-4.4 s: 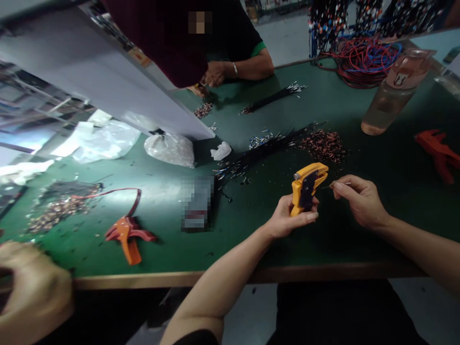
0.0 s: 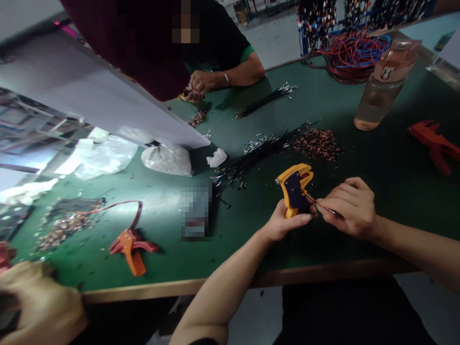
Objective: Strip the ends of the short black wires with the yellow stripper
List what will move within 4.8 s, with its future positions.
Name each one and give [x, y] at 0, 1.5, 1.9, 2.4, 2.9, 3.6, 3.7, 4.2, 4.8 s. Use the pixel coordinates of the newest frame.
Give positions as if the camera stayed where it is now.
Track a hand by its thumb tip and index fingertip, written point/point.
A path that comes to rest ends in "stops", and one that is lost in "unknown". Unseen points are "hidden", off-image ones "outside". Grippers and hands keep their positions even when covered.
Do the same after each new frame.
yellow and black wire stripper: [295, 190] [298, 193] [300, 198] [300, 200] [289, 189] [297, 198] [297, 198] [293, 189] [300, 199]
short black wire: [321, 205] [334, 175] [330, 179] [332, 179] [335, 175] [331, 181] [330, 181] [333, 178] [330, 181]
left hand: [311, 220]/[312, 204] [300, 229]/[316, 209] [308, 233]/[316, 216] [312, 229]/[312, 221] [300, 227]/[311, 206] [304, 236]/[316, 215] [306, 235]/[316, 216] [306, 216]/[305, 213] [302, 236]/[316, 214]
right hand: [319, 206]/[315, 208] [334, 175]/[334, 182] [330, 177]/[332, 185] [332, 174]/[334, 182] [335, 176]/[337, 184] [329, 179]/[332, 188] stops

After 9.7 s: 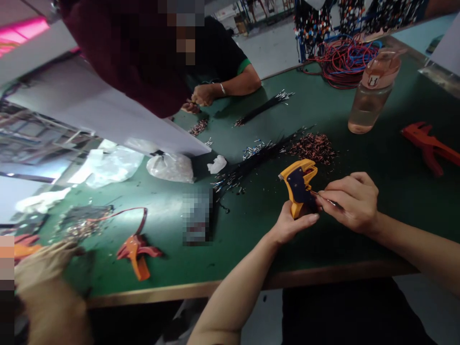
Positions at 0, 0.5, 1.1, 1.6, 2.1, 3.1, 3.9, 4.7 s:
yellow and black wire stripper: [298, 187] [297, 186] [297, 188] [287, 180] [302, 190] [298, 189] [283, 180] [294, 186]
short black wire: [323, 197] [323, 197] [324, 199] [337, 176] [333, 170] [332, 173] [323, 183] [326, 194]
left hand: [318, 217]/[317, 204] [317, 214]/[316, 201] [320, 205]/[309, 214] [311, 205]/[308, 194] [315, 223]/[319, 203] [319, 207]/[307, 215] [303, 209]/[310, 185] [315, 216]/[314, 197]
right hand: [318, 195]/[319, 198] [318, 194]/[319, 198] [318, 196]/[318, 199] [337, 177]/[333, 185] [334, 167]/[332, 176] [332, 170]/[334, 182] [321, 184]/[322, 191] [322, 192]/[322, 196]

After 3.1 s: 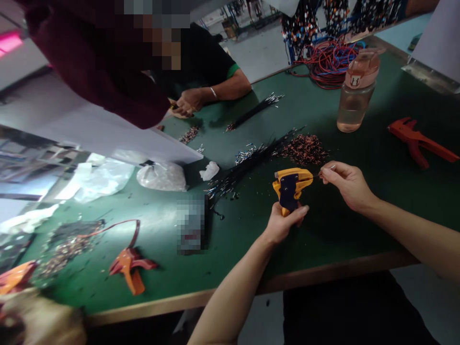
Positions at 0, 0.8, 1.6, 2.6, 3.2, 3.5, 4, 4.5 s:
yellow and black wire stripper: [289, 191] [274, 183] [285, 188] [288, 192] [295, 193] [294, 192] [294, 193] [289, 190]
short black wire: [321, 172] [313, 183] [315, 194] [311, 200] [322, 171] [319, 173] stops
left hand: [310, 208]/[300, 216] [294, 210]/[302, 186] [306, 217]/[306, 197] [311, 207]/[299, 218] [307, 226]/[313, 205] [307, 226]/[312, 204] [311, 220]/[310, 212] [310, 211]/[303, 212]
right hand: [320, 170]/[324, 182] [311, 184]/[313, 191] [312, 192]/[311, 196] [307, 200]/[308, 203] [322, 170]/[325, 179] [319, 173]/[323, 182] stops

